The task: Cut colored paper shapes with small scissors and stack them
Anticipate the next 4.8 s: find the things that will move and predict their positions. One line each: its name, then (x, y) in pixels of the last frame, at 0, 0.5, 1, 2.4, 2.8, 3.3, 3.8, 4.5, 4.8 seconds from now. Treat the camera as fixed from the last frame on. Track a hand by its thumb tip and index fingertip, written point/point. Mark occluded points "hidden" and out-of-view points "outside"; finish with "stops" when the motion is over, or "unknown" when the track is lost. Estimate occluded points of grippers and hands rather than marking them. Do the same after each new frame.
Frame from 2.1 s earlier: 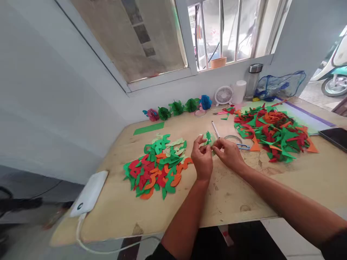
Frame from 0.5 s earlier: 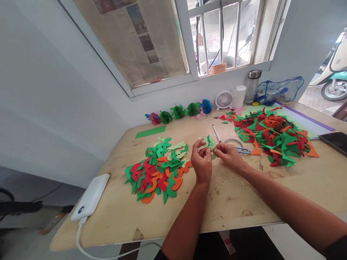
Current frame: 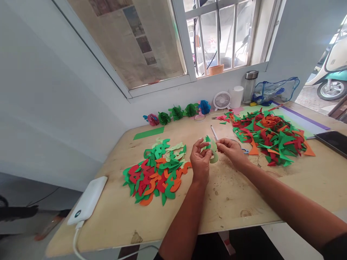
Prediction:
light green paper cutout: (213, 149) (216, 152) (206, 148) (210, 142) (211, 141) stops
right hand: (216, 144)/(215, 147) (215, 145)/(217, 149) (216, 145)/(218, 147) (212, 150)/(214, 154) stops

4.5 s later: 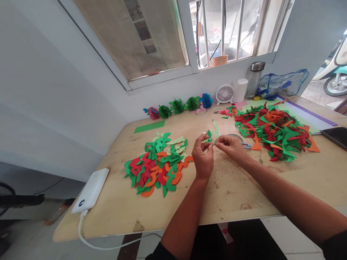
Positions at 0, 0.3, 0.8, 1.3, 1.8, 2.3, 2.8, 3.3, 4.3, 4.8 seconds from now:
right hand: (215, 143)/(217, 148) (215, 143)/(217, 147) (217, 144)/(217, 148) (216, 145)/(216, 148) (215, 145)/(215, 148) (216, 144)/(214, 149) (218, 138)/(217, 141) (213, 144)/(218, 148) (214, 144)/(218, 149) (216, 143)/(223, 150)

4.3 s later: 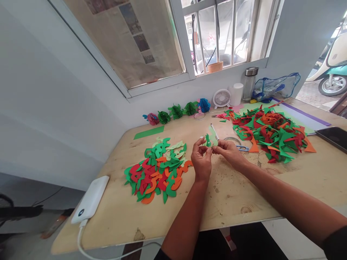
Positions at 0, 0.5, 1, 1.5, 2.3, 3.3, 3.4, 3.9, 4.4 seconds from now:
light green paper cutout: (212, 138) (211, 141) (207, 144) (207, 144) (208, 144) (212, 151) (211, 151) (214, 151) (214, 152)
left hand: (212, 147)/(204, 139) (210, 146)/(201, 137) (209, 149)/(196, 137) (209, 148)/(193, 136) (212, 150)/(200, 137) (214, 147)/(204, 136) (213, 146)/(203, 137) (219, 151)/(215, 141) (219, 150)/(216, 143)
right hand: (212, 147)/(216, 152) (214, 147)/(222, 153) (212, 152)/(217, 157) (213, 153)/(217, 157) (214, 147)/(214, 150) (214, 147)/(215, 151) (214, 147)/(215, 151) (219, 140)/(217, 140) (217, 141)/(219, 145)

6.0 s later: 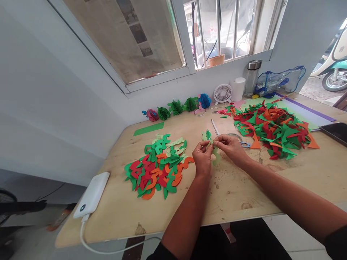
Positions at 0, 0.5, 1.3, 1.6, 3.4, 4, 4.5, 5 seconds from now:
light green paper cutout: (211, 148) (212, 147) (213, 150) (213, 149) (216, 146) (209, 143) (214, 147) (218, 152)
left hand: (215, 143)/(210, 143) (216, 143)/(211, 144) (214, 143)/(211, 145) (213, 143)/(211, 144) (218, 146)/(219, 144) (210, 145)/(211, 142) (216, 145)/(216, 141) (221, 150)/(219, 149)

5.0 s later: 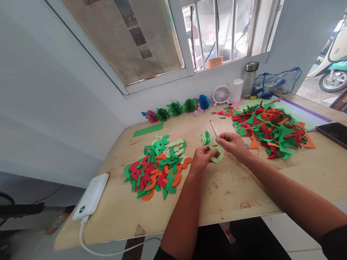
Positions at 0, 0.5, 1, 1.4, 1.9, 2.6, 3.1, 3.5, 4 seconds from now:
light green paper cutout: (216, 152) (208, 144) (209, 144) (209, 144) (207, 144) stops
left hand: (219, 150)/(218, 149) (213, 145)/(209, 146) (212, 145)/(210, 143) (213, 145)/(210, 144) (211, 145)/(209, 143) (209, 144)/(206, 143) stops
right hand: (216, 139)/(217, 144) (214, 139)/(215, 142) (213, 140)/(214, 144) (213, 141)/(214, 146) (213, 141)/(213, 144) (213, 141)/(213, 143) (212, 141)/(211, 144) (212, 143)/(209, 145) (215, 140)/(213, 143)

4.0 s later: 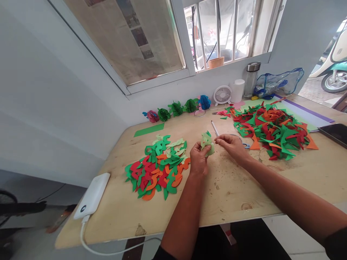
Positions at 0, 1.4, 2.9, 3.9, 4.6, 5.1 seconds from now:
left hand: (212, 146)/(207, 144) (212, 144)/(210, 146) (214, 144)/(214, 145) stops

